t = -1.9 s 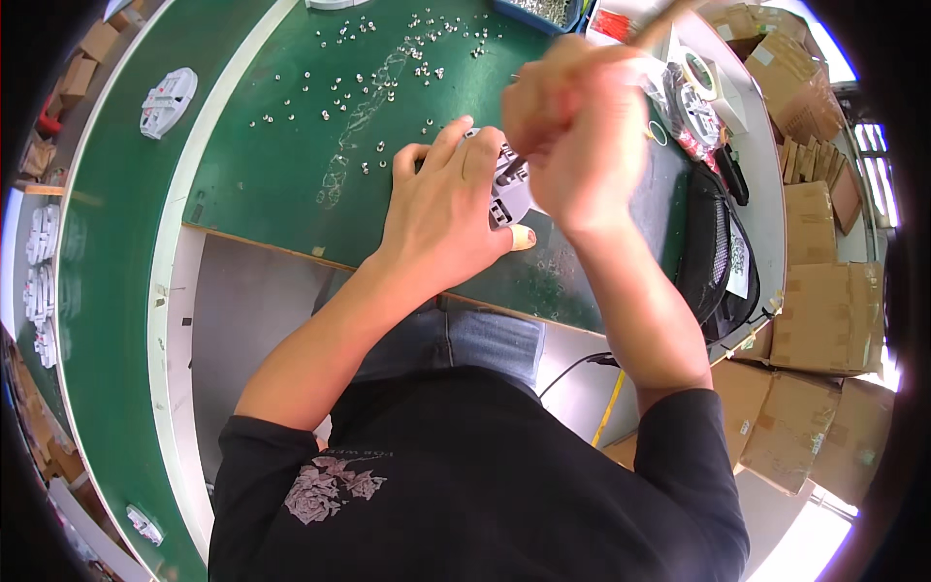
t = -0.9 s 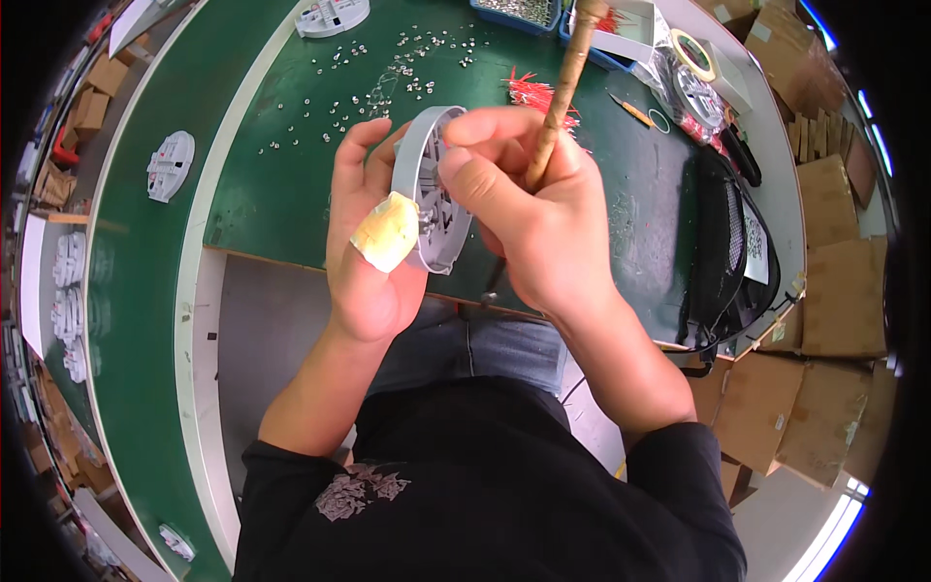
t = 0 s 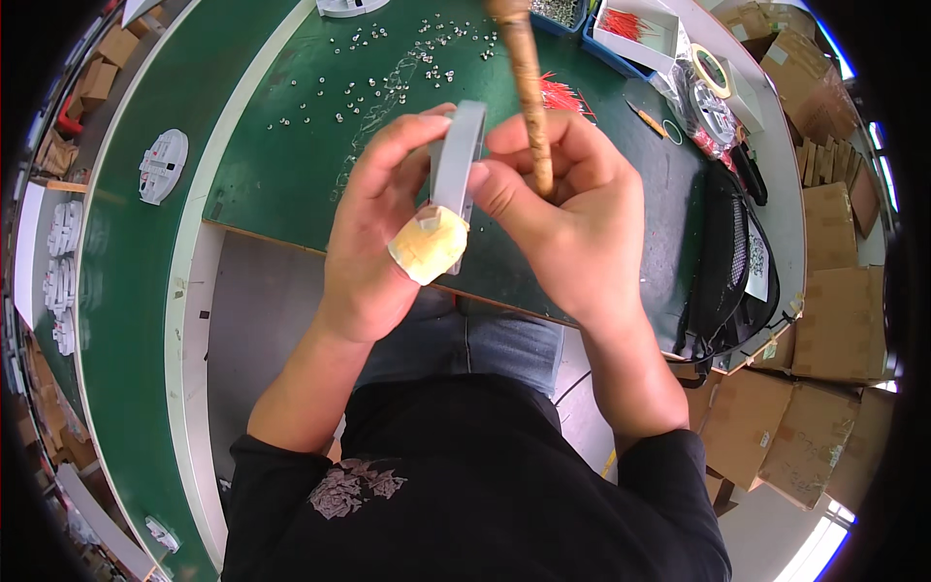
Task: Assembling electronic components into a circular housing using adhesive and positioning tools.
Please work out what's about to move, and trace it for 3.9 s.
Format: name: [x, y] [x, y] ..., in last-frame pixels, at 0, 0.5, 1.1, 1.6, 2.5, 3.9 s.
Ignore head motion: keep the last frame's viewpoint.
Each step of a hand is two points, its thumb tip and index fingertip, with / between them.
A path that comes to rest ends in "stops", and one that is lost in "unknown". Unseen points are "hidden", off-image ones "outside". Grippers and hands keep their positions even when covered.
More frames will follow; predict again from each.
long metal rod tool with tan wrapped handle: [541, 172] [534, 184] [520, 198] [623, 84] [628, 94] [572, 123]
round gray plastic housing: [457, 182] [462, 188] [440, 224] [107, 308] [117, 363] [117, 363]
round gray plastic housing: [163, 166] [163, 166] [163, 166] [163, 166] [113, 223] [489, 155]
short red wire: hidden hidden hidden hidden [591, 74] [517, 153]
left hand: [450, 222]/[428, 106] [415, 210]/[432, 109] [404, 220]/[416, 158] [95, 291]/[97, 273] [101, 239]/[95, 223] [484, 166]/[491, 102]
right hand: [473, 169]/[475, 138] [468, 185]/[472, 157] [468, 207]/[467, 193] [599, 100]/[608, 104] [597, 87]/[597, 91] [544, 147]/[539, 131]

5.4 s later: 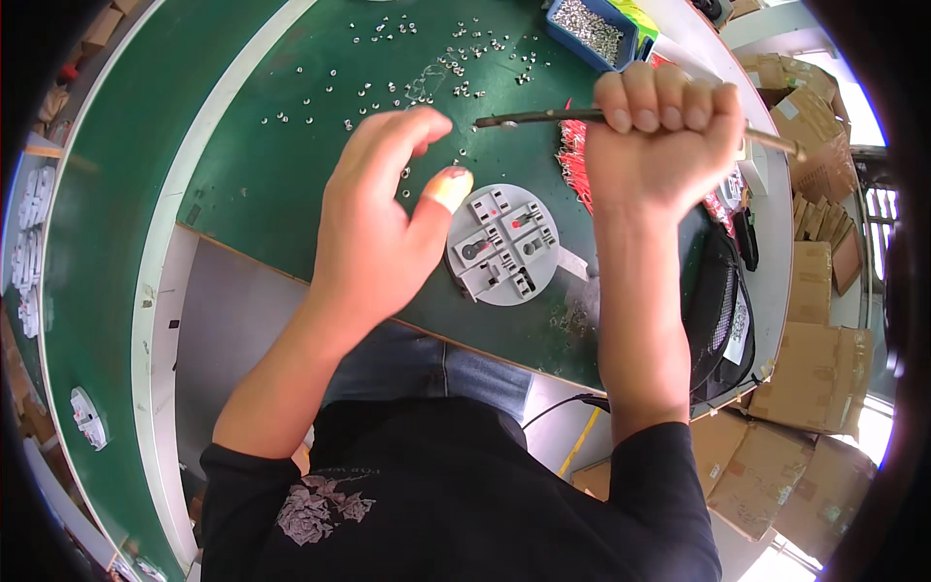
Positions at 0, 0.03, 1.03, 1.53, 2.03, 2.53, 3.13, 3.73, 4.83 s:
long metal rod tool with tan wrapped handle: [640, 119] [646, 125] [723, 261] [691, 233] [718, 239] [715, 242] [692, 239] [712, 243] [765, 277]
round gray plastic housing: [502, 244] [502, 244] [502, 244] [502, 244] [502, 244] [502, 244] [506, 243] [512, 239] [518, 225]
left hand: [466, 198]/[462, 158] [464, 185]/[457, 142] [502, 222]/[545, 163] [528, 242]/[526, 153] [459, 148]/[461, 81] [524, 282]/[547, 186] [514, 303]/[539, 203] [510, 279]/[532, 193] [561, 276]/[543, 171]
right hand: [715, 77]/[687, 118] [732, 90]/[698, 131] [833, 265]/[771, 306] [791, 214]/[749, 256] [792, 205]/[758, 252] [821, 240]/[761, 260] [810, 258]/[753, 276] [808, 261]/[749, 267] [872, 280]/[807, 287]

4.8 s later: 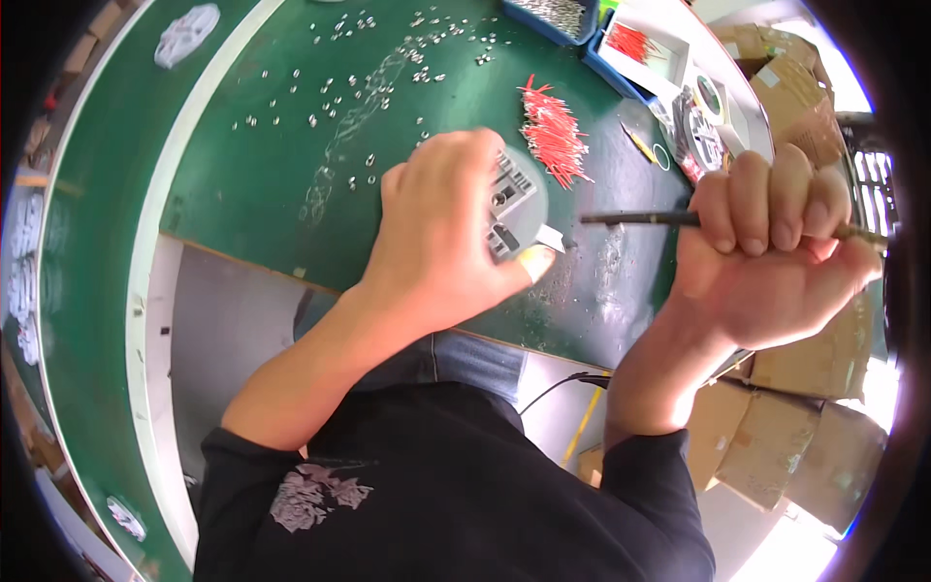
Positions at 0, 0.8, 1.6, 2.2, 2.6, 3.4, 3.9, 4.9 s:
long metal rod tool with tan wrapped handle: [735, 223] [598, 236] [576, 254] [575, 267] [563, 271] [526, 325] [508, 287] [607, 145]
round gray plastic housing: [484, 201] [486, 251] [454, 258] [450, 240] [450, 242] [459, 248] [407, 298] [73, 327]
short red wire: hidden [510, 198] [462, 249] [469, 221] [477, 250] hidden hidden hidden
left hand: [530, 247]/[500, 144] [445, 275]/[467, 139] [436, 308]/[458, 148] [446, 320]/[433, 140] [480, 363]/[434, 146] [449, 334]/[452, 161] [364, 290]/[419, 201] [58, 305]/[54, 281]
right hand: [858, 216]/[781, 227] [524, 194]/[525, 173] [480, 257]/[484, 231] [471, 253]/[485, 232] [486, 263]/[491, 250] [490, 268]/[508, 252] [440, 306]/[444, 285] [572, 158]/[582, 153]

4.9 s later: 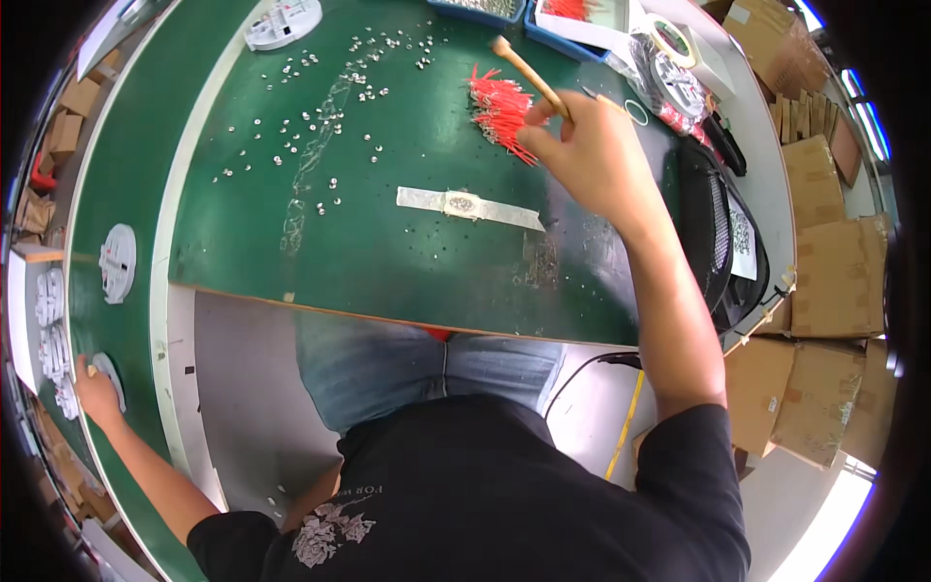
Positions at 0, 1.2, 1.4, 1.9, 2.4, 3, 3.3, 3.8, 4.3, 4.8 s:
long metal rod tool with tan wrapped handle: [564, 113] [570, 97] [565, 93] [545, 93] [560, 99] [521, 176] [518, 191] [518, 203] [529, 196] [530, 186]
round gray plastic housing: [105, 383] [115, 451] stops
round gray plastic housing: [116, 263] [80, 314] [91, 322] [314, 222] [374, 216] [426, 206] [428, 195] [428, 206] [427, 215] [428, 216]
short red wire: hidden hidden hidden hidden hidden [449, 177] [446, 197] [450, 200] [453, 203] [448, 210]
left hand: [90, 368]/[83, 348] [83, 325]/[60, 315] [93, 311]/[79, 291] [289, 227]/[261, 154] [351, 228]/[323, 147] [400, 222]/[396, 147] [418, 223]/[415, 173] [415, 233]/[417, 192] [408, 241]/[408, 180] [409, 244]/[410, 191]
right hand: [530, 136]/[542, 128] [530, 94]/[535, 93] [525, 98]/[534, 97] [511, 95]/[520, 95] [505, 93]/[514, 88] [467, 184]/[475, 165] [460, 201]/[468, 178] [459, 217]/[467, 197] [473, 213]/[486, 187] [468, 216]/[484, 182]

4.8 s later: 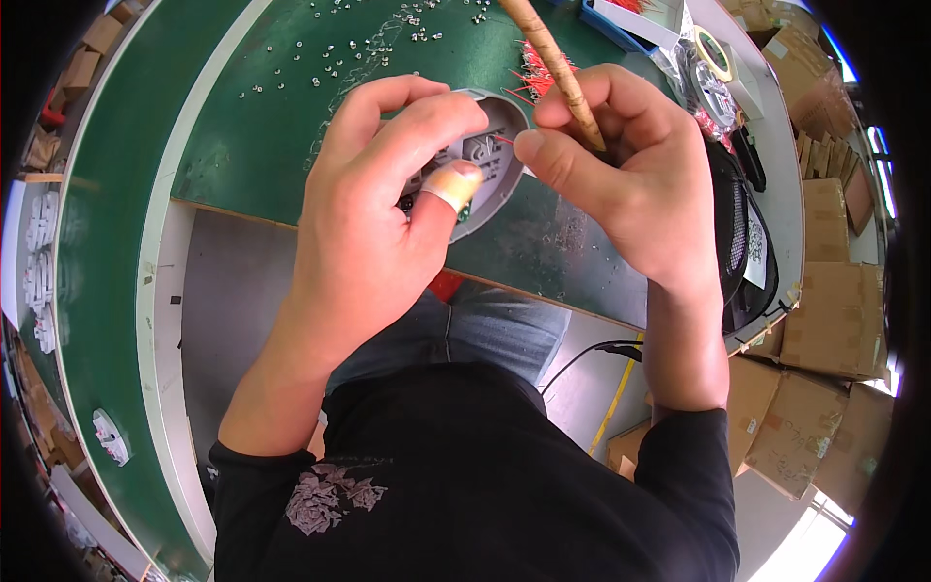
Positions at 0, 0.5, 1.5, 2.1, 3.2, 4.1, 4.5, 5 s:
long metal rod tool with tan wrapped handle: [591, 131] [573, 152] [566, 157] [546, 172] [556, 181] [571, 190] [571, 183] [553, 177]
round gray plastic housing: [460, 163] [448, 155] [451, 204] [454, 246] [459, 230] [453, 191] [475, 174] [465, 182]
short red wire: [503, 140] [496, 147] [482, 163] [477, 188] [487, 197] [506, 180] hidden hidden
left hand: [455, 168]/[474, 108] [457, 168]/[468, 145] [423, 167]/[452, 139] [433, 200]/[473, 187] [445, 204]/[475, 188] [451, 198]/[465, 134] [464, 201]/[498, 164] [455, 192]/[481, 142]
right hand: [524, 149]/[544, 120] [512, 172]/[533, 144] [501, 183]/[509, 136] [492, 198]/[488, 157] [499, 205]/[505, 177] [522, 199]/[539, 175] [516, 200]/[537, 168] [513, 189]/[532, 143]

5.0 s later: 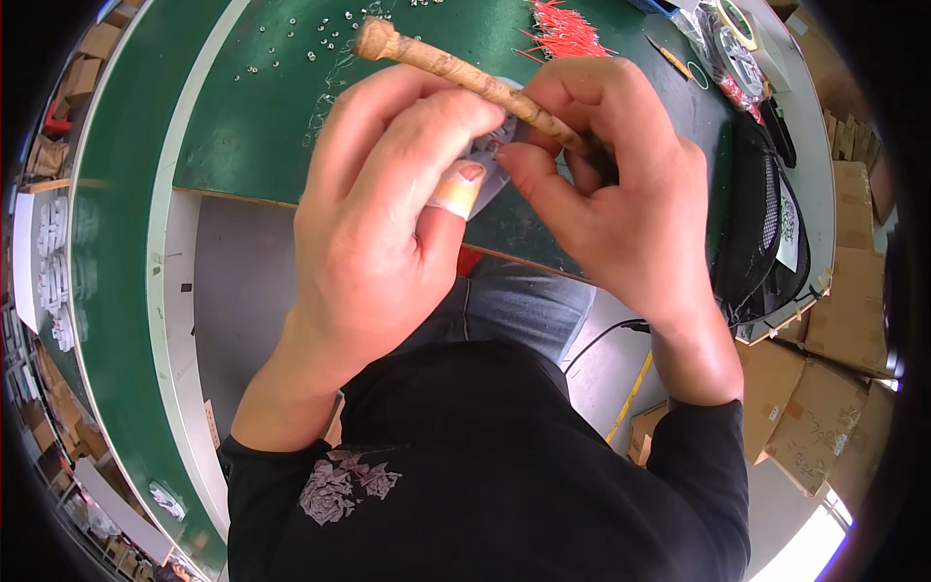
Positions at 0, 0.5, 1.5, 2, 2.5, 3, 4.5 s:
long metal rod tool with tan wrapped handle: [567, 138] [584, 135] [520, 162] [727, 22] outside [658, 10] hidden
round gray plastic housing: [473, 148] [474, 177] [466, 145] [480, 60] [486, 118] stops
left hand: [457, 158]/[480, 100] [463, 169]/[474, 89] [463, 125]/[437, 67] [469, 123]/[499, 92] [510, 180]/[516, 162] [464, 83]/[469, 51] [521, 124]/[498, 25]
right hand: [523, 153]/[540, 100] [566, 47]/[589, 132] [530, 167]/[517, 135] unknown

